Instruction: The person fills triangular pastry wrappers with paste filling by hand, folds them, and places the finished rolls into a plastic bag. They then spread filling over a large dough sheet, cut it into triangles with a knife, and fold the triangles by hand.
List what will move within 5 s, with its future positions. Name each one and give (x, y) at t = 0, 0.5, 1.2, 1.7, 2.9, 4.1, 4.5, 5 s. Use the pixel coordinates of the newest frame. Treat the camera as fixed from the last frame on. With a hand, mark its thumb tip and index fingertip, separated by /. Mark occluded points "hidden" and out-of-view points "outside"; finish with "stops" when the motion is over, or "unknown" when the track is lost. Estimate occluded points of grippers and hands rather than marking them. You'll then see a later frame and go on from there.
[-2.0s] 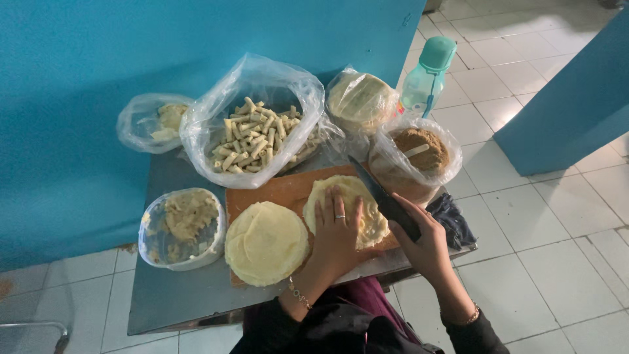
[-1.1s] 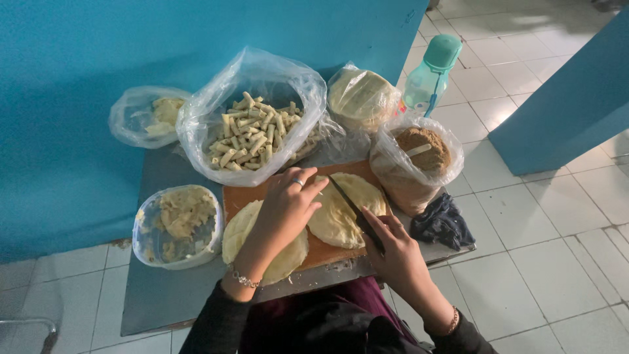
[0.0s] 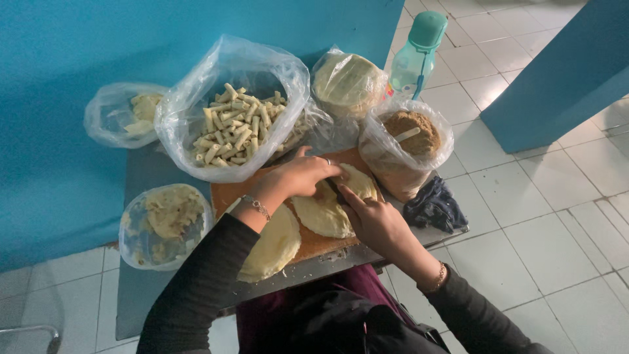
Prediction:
black-handled kitchen knife: (340, 196) (337, 191) (348, 200) (351, 208) (359, 217) (380, 211) (350, 199) (346, 201)
left hand: (318, 197)/(349, 177) (317, 196)/(343, 176) (315, 194)/(345, 176) (316, 198)/(344, 177) (327, 207)/(355, 178) (318, 185)/(301, 174) (317, 187)/(303, 177) (312, 187)/(303, 176)
right hand: (346, 212)/(340, 186) (341, 206)/(338, 182) (355, 220)/(352, 192) (359, 232)/(356, 204) (374, 252)/(372, 214) (396, 244)/(390, 205) (361, 221)/(354, 190) (356, 222)/(348, 193)

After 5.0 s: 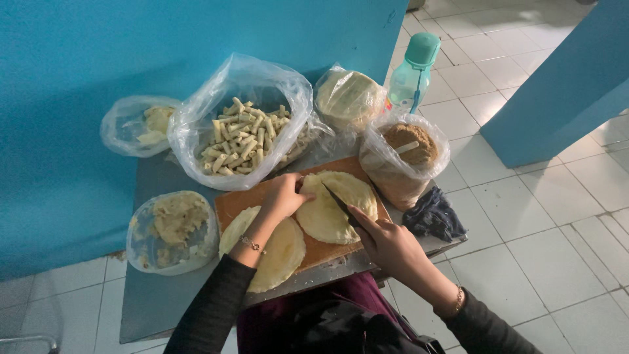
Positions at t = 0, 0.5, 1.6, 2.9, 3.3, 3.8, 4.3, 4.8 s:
black-handled kitchen knife: (347, 210) (361, 233) (360, 229) (326, 234) (328, 233) (330, 235) (365, 268) (371, 237)
stack of yellow pastry wrappers: (336, 207) (337, 210) (312, 217) (314, 225) (316, 223) (316, 223) (316, 218) (296, 231)
left hand: (314, 198)/(305, 187) (312, 197)/(304, 187) (303, 222)/(292, 203) (300, 235)/(325, 218) (300, 233)/(326, 215) (301, 231)/(326, 213) (311, 228)/(297, 212) (299, 226)/(285, 217)
right hand: (357, 232)/(349, 203) (379, 268)/(371, 232) (372, 261)/(375, 227) (344, 264)/(335, 232) (350, 268)/(337, 237) (347, 269)/(340, 235) (389, 300)/(376, 262) (387, 268)/(380, 233)

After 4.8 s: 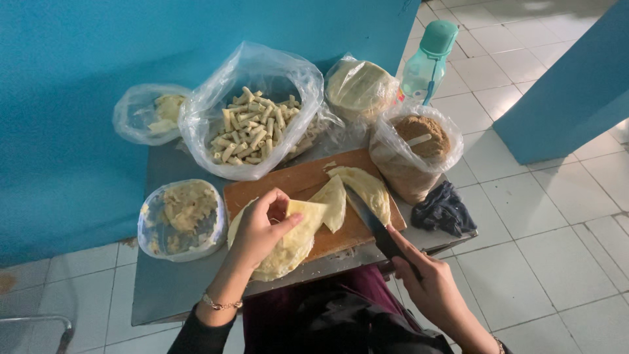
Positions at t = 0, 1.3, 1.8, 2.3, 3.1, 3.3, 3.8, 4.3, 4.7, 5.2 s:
black-handled kitchen knife: (378, 230) (411, 209) (412, 208) (410, 208) (432, 205) (428, 204) (399, 223) (364, 229) (364, 225) (356, 215)
stack of yellow pastry wrappers: (303, 222) (330, 200) (331, 205) (327, 201) (294, 185) stops
half-round stack of pastry wrappers: (368, 192) (368, 192) (368, 192) (368, 192) (359, 191) (358, 190) (347, 207) stops
left hand: (306, 217)/(292, 208) (344, 225)/(313, 185) (338, 211)/(316, 183) (329, 204)/(312, 185) (386, 227)/(381, 201) (379, 223)/(381, 216) (327, 224)/(336, 220) (331, 201)/(354, 196) (325, 204)/(354, 199) (324, 208)/(356, 203)
right hand: (394, 262)/(388, 226) (413, 249)/(410, 222) (412, 249)/(410, 222) (411, 249)/(408, 221) (433, 248)/(436, 218) (431, 249)/(433, 219) (408, 255)/(415, 214) (377, 266)/(374, 226) (377, 265)/(372, 222) (370, 251)/(363, 209)

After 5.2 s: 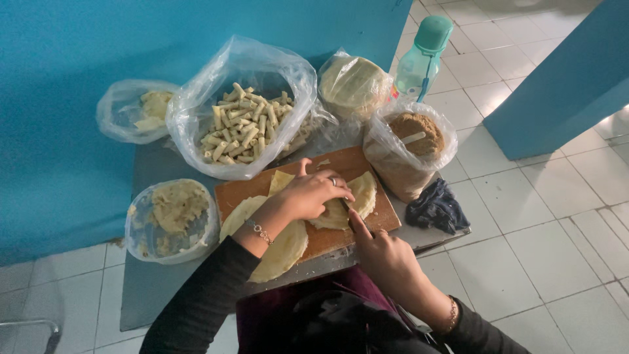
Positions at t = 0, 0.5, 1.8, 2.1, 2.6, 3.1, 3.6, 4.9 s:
black-handled kitchen knife: (350, 213) (355, 225) (395, 241) (361, 245) (371, 243) (418, 217) (403, 212) (348, 188)
stack of yellow pastry wrappers: (280, 181) (280, 181) (280, 181) (280, 181) (280, 181) (280, 181) (280, 181) (294, 185)
half-round stack of pastry wrappers: (344, 206) (344, 206) (324, 221) (323, 223) (315, 224) (336, 208) (337, 209) (333, 214)
left hand: (317, 206)/(350, 201) (323, 212)/(352, 198) (313, 224)/(307, 214) (303, 227)/(299, 218) (303, 226)/(296, 215) (332, 213)/(322, 195) (332, 221)/(318, 204) (289, 189)/(276, 192)
right hand: (365, 249)/(357, 207) (376, 262)/(369, 223) (396, 260)/(390, 221) (362, 271)/(352, 233) (374, 265)/(368, 227) (419, 248)/(420, 217) (399, 235)/(400, 202) (344, 212)/(314, 190)

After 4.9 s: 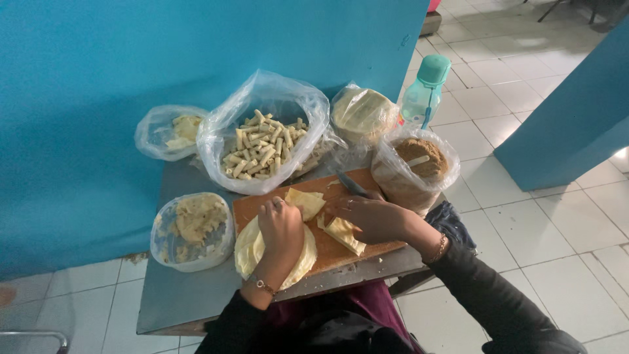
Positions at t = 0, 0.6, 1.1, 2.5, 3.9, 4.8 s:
black-handled kitchen knife: (354, 188) (354, 188) (354, 188) (354, 188) (354, 188) (374, 205)
stack of yellow pastry wrappers: (305, 203) (318, 206) (333, 240) (343, 257) (204, 296) (206, 271)
left hand: (300, 208)/(287, 212) (317, 212)/(302, 196) (321, 226)/(323, 211) (325, 244)/(337, 238) (196, 296)/(197, 280) (201, 270)/(196, 258)
right hand: (352, 232)/(324, 210) (356, 234)/(342, 213) (339, 256)/(342, 226) (352, 274)/(355, 235) (195, 145)/(176, 129) (390, 224)/(381, 200)

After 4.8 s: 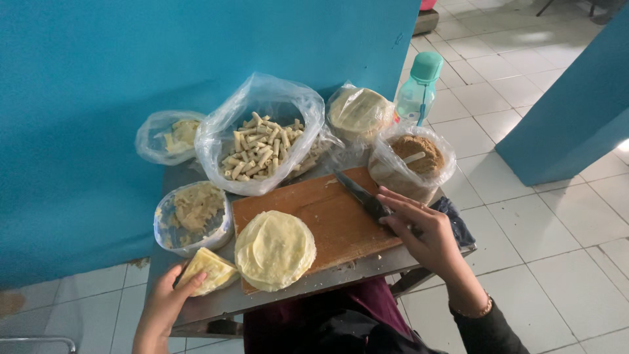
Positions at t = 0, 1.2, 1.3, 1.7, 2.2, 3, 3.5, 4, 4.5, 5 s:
black-handled kitchen knife: (369, 201) (367, 204) (372, 207) (372, 203) (327, 227) (325, 225) (321, 220) (325, 222) (328, 227) (335, 236)
stack of yellow pastry wrappers: (208, 272) (191, 269) stops
round stack of pale pastry wrappers: (274, 251) (305, 245) (318, 237) (323, 225) stops
left hand: (204, 272)/(199, 260) (303, 218)/(292, 208) (320, 207)/(310, 196) (313, 200)/(317, 179) (315, 228)/(329, 200) (308, 223)/(333, 197) (304, 233)/(333, 205) stops
right hand: (389, 222)/(379, 197) (379, 224)/(389, 198) (386, 221)/(391, 196) (381, 225)/(382, 197) (343, 248)/(339, 220) (342, 253)/(337, 225) (334, 240)/(330, 215) (338, 243)/(334, 216) (345, 251)/(340, 222) (361, 264)/(353, 232)

